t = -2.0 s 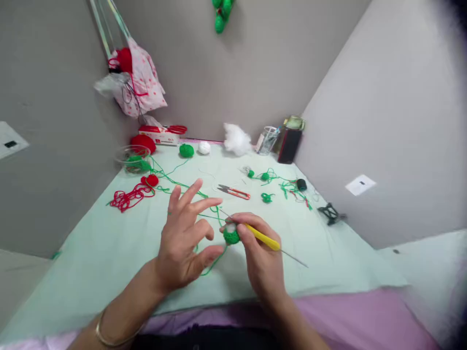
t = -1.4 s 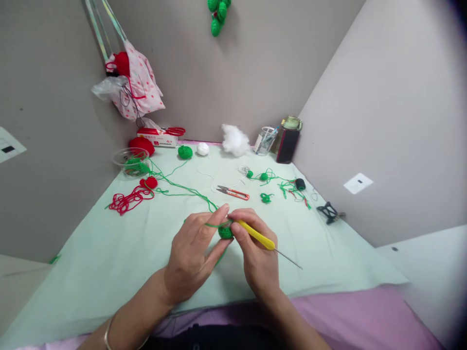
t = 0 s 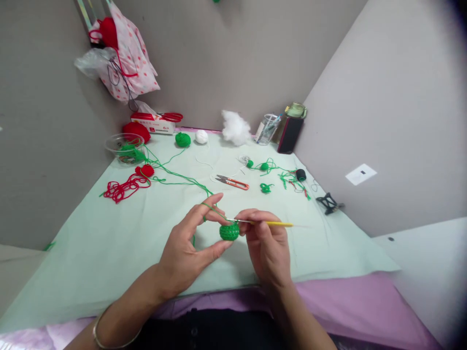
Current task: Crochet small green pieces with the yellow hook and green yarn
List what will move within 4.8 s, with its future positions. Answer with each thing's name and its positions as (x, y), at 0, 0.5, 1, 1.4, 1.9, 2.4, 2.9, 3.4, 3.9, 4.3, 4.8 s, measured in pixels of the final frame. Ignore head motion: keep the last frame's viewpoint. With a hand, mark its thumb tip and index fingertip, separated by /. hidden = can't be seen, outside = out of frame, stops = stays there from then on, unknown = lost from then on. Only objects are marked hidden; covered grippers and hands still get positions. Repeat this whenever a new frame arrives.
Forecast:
yellow-handled crochet hook: (274, 224) (278, 225) (284, 215) (284, 223) (286, 226) (257, 283) (287, 239) (269, 229) (279, 237) (274, 233) (275, 222)
small green crocheted piece: (229, 231) (229, 235) (228, 240) (227, 239) (226, 240) (228, 235) (223, 239) (224, 245) (220, 238) (229, 246) (227, 245)
left hand: (226, 238)/(229, 220) (230, 242)/(228, 200) (228, 247)/(237, 206) (227, 248)/(231, 203) (224, 246)/(237, 211) (233, 240)/(224, 205) (229, 245)/(228, 207) (228, 250)/(232, 212) (222, 238)/(229, 212) (234, 254)/(235, 219) (232, 250)/(236, 219)
right hand: (259, 221)/(251, 220) (264, 222)/(252, 224) (268, 219)/(253, 225) (270, 225)/(253, 229) (263, 229)/(247, 234) (235, 247)/(224, 244) (259, 235)/(248, 232) (250, 234)/(238, 232) (257, 233)/(246, 228) (256, 234)/(244, 232) (259, 228)/(244, 232)

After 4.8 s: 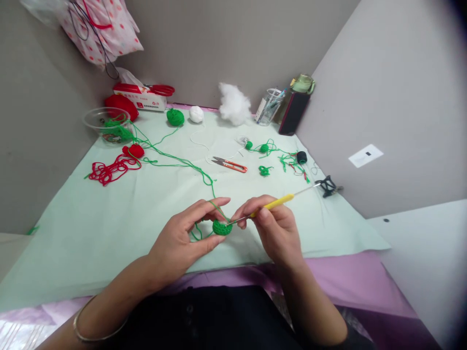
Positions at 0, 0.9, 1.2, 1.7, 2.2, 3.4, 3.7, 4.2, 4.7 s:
yellow-handled crochet hook: (275, 203) (267, 267) (286, 222) (262, 262) (281, 209) (274, 220) (252, 278) (283, 221) (268, 248)
right hand: (257, 209)/(241, 214) (234, 235)/(222, 229) (259, 219)/(248, 215) (234, 231)/(227, 221) (268, 209)/(256, 214) (246, 224)/(231, 227) (231, 240)/(219, 239) (258, 222)/(246, 220) (235, 231)/(226, 223)

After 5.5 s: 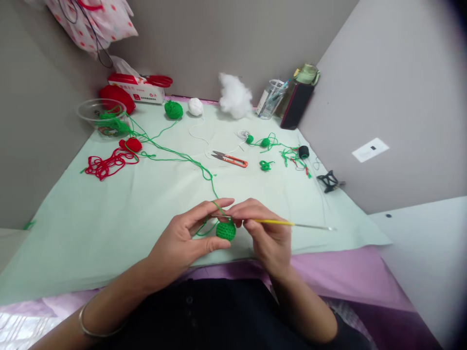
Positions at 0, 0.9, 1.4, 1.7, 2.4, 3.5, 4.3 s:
yellow-handled crochet hook: (271, 222) (275, 210) (271, 234) (273, 228) (277, 214) (277, 228) (275, 206)
small green crocheted piece: (225, 230) (218, 231) (217, 227) (220, 221) (213, 230) (225, 224) (222, 229)
left hand: (234, 242)/(234, 201) (221, 236)/(233, 207) (224, 231)/(232, 209) (227, 225)/(226, 201) (221, 240)/(231, 202) (223, 224)/(231, 198) (220, 228)/(235, 206)
right hand: (243, 220)/(232, 218) (251, 217)/(236, 221) (239, 231)/(223, 228) unknown

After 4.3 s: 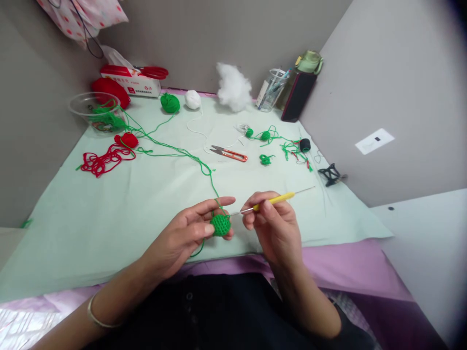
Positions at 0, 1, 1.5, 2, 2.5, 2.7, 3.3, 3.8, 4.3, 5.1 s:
yellow-handled crochet hook: (275, 200) (269, 198) (266, 218) (273, 214) (280, 209) (271, 201) (273, 201) (252, 248) (268, 212) (277, 208)
left hand: (219, 224)/(234, 201) (228, 235)/(234, 204) (226, 237)/(232, 218) (226, 222)/(231, 199) (218, 231)/(228, 203) (218, 233)/(230, 206) (216, 219)/(233, 202) (231, 228)/(223, 187) (233, 236)/(224, 186) (225, 229)/(224, 189)
right hand: (261, 201)/(253, 204) (253, 205)/(240, 211) (240, 228)/(225, 229) unknown

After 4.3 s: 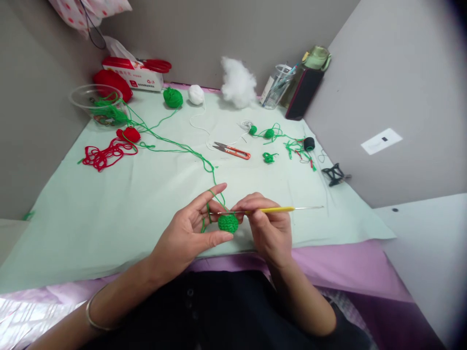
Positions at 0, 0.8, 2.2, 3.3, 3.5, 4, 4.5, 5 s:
yellow-handled crochet hook: (273, 210) (282, 206) (273, 211) (272, 202) (271, 198) (274, 236) (261, 269) (282, 204)
small green crocheted piece: (228, 224) (221, 222) (223, 222) (224, 225) (221, 225) (218, 223) (223, 222) (219, 228)
left hand: (237, 234)/(227, 183) (228, 227)/(227, 186) (227, 227)/(227, 190) (233, 233)/(234, 195) (227, 232)/(235, 200) (226, 227)/(231, 200) (228, 216)/(232, 195) (225, 222)/(234, 201)
right hand: (252, 211)/(242, 207) (256, 211)/(240, 215) (247, 212)/(234, 211) (253, 206)/(243, 207) (257, 203)/(245, 208) (239, 227)/(226, 226) (237, 236)/(225, 229) (264, 208)/(254, 209)

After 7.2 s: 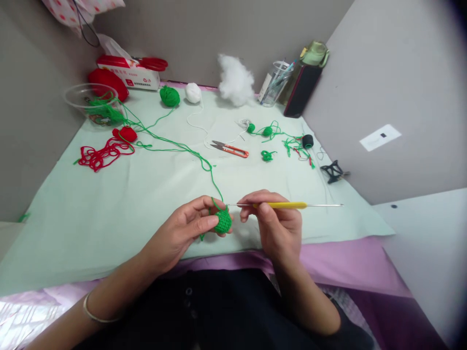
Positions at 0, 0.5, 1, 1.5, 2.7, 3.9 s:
yellow-handled crochet hook: (283, 205) (283, 208) (288, 212) (285, 210) (272, 227) (256, 277)
small green crocheted piece: (223, 222) (222, 222) (221, 224) (220, 225) (222, 232) (224, 221)
left hand: (223, 215)/(225, 212) (221, 216)/(224, 212) (221, 215)/(229, 214) (220, 216)/(233, 217) (221, 238)/(219, 176) (225, 219)/(219, 182)
right hand: (259, 204)/(249, 201) (258, 209)/(248, 207) (258, 213)/(247, 211) (259, 212)/(248, 212) (241, 226)/(230, 222) (235, 235)/(220, 233)

